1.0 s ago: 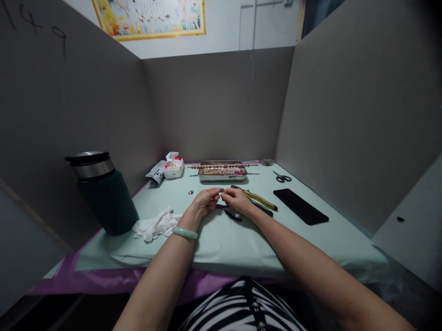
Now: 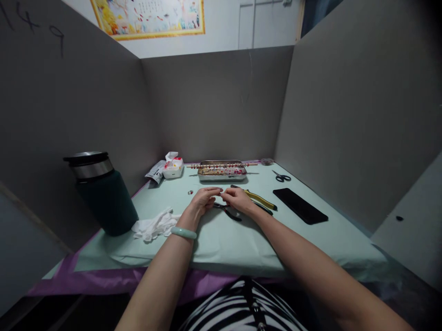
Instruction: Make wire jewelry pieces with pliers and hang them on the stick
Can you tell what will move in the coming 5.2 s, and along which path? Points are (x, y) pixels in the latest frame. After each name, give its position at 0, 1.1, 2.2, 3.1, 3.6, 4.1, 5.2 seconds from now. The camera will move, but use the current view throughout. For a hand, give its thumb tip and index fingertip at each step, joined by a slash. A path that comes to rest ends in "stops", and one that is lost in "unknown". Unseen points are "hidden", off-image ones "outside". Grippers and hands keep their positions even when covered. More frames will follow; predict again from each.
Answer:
black-handled pliers: (227, 210) (228, 203) (225, 193) (225, 193) (225, 194) (225, 195) (227, 198)
left hand: (223, 191)/(223, 191) (220, 191)/(219, 189) (216, 186)/(216, 186) stops
right hand: (222, 195)/(225, 203) (228, 202)/(230, 203) (226, 194)/(225, 199) stops

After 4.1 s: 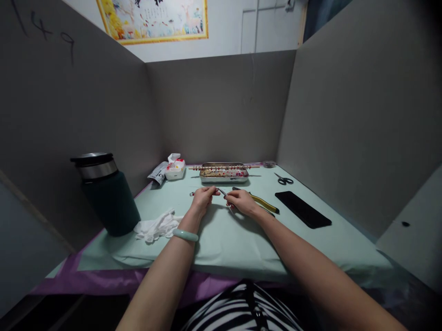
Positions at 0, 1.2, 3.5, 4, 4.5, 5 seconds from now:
black-handled pliers: (227, 197) (229, 200) (228, 204) (232, 209) stops
thin wire jewelry piece: (217, 188) (217, 187) (214, 189) (224, 197) (225, 191) (225, 193)
left hand: (217, 186)/(219, 193) (218, 186)/(219, 190) (214, 187)/(215, 191) (225, 196)/(223, 196) (221, 186)/(222, 189) (223, 189)/(222, 192)
right hand: (227, 198)/(228, 205) (226, 197)/(225, 204) (226, 202)/(229, 205) (227, 198)/(227, 203) (229, 191)/(229, 194) (226, 196)/(229, 199)

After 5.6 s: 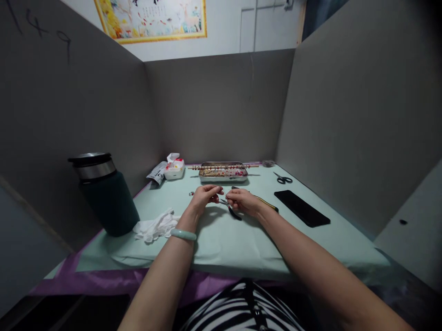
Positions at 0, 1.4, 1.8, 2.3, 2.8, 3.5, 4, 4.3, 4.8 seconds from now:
thin wire jewelry piece: (224, 193) (221, 188) (223, 188) (224, 188) (224, 189) (227, 190) (227, 192) (227, 192) (217, 187)
left hand: (221, 188)/(223, 191) (215, 184)/(216, 184) (220, 191)/(220, 184) (224, 189)/(227, 191) (224, 192)/(226, 193) (226, 196)/(229, 194) (228, 197)/(229, 196) (228, 197)/(228, 198) (216, 188)/(216, 188)
right hand: (227, 197)/(230, 200) (224, 196)/(229, 199) (228, 189)/(230, 193) (226, 189)/(227, 194) (227, 189)/(225, 190) (228, 188)/(228, 189) (228, 188)/(228, 190) (228, 188)/(227, 190) (226, 209)/(229, 205)

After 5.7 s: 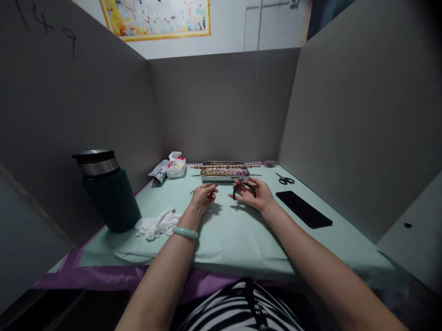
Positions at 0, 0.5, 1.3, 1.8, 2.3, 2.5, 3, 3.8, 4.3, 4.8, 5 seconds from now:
black-handled pliers: (241, 187) (228, 197) (232, 191) stops
left hand: (216, 186)/(216, 185) (217, 186)/(217, 186) (221, 188)/(220, 188) (223, 190)/(222, 191) (224, 192)/(223, 193) (223, 192)/(223, 193) stops
right hand: (247, 178)/(244, 180) (228, 197)/(229, 194) (228, 192)/(229, 196) (231, 194)/(230, 196) (233, 194)/(231, 194) (232, 194)/(229, 195) (229, 195)/(228, 199) (228, 195)/(229, 200) (229, 195)/(229, 200) stops

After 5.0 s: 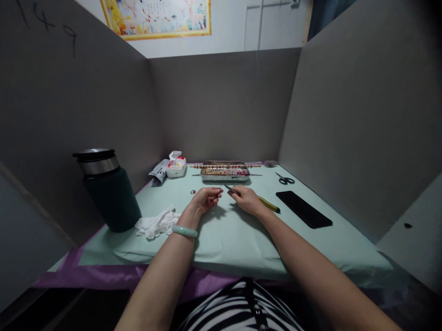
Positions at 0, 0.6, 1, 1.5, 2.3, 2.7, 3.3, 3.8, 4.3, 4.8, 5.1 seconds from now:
black-handled pliers: (231, 191) (230, 193) (230, 194) (230, 193) (232, 194) (232, 195) (231, 194) (230, 193) (228, 207) (232, 210) (232, 210)
left hand: (220, 192)/(222, 191) (222, 194)/(223, 193) (224, 194)/(224, 195) (224, 195)/(224, 196) (222, 195)/(222, 195) (223, 196)/(223, 197) (223, 197)/(223, 197) (221, 190)/(222, 190) (220, 189)/(221, 188) (229, 196)/(228, 197) (229, 195)/(228, 196)
right hand: (230, 193)/(230, 196) (230, 196)/(229, 199) (230, 197)/(229, 200) (230, 197)/(228, 199) (226, 196)/(232, 199) (228, 196)/(230, 199) (229, 196)/(230, 198) (228, 194)/(231, 200) (222, 207)/(225, 203) (228, 189)/(227, 192) (228, 190)/(229, 194)

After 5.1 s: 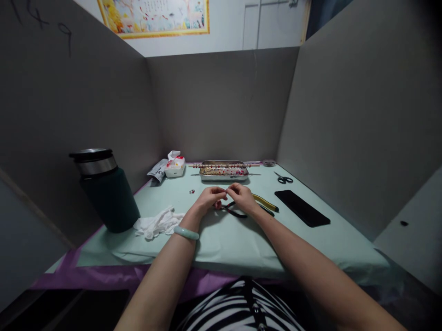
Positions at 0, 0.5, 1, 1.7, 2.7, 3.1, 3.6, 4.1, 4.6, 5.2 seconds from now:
black-handled pliers: (231, 209) (231, 209) (231, 209) (231, 209) (231, 209) (231, 209) (232, 200) (229, 200) (228, 200) (226, 195)
thin wire jewelry piece: (226, 190) (226, 187) (225, 187) (224, 189) (225, 189) (218, 189) (218, 187) stops
left hand: (228, 194)/(227, 195) (211, 179)/(206, 177) (227, 188)/(227, 194) (226, 189)/(226, 196) (228, 192)/(226, 195) (219, 189)/(217, 191) (220, 187)/(218, 190) (217, 183)/(216, 188) stops
right hand: (227, 190)/(228, 193) (230, 188)/(231, 190) (227, 192)/(226, 195) (225, 191)/(224, 192) (226, 189)/(226, 190) (226, 209)/(227, 202) (231, 199)/(229, 200) (224, 195)/(223, 198) stops

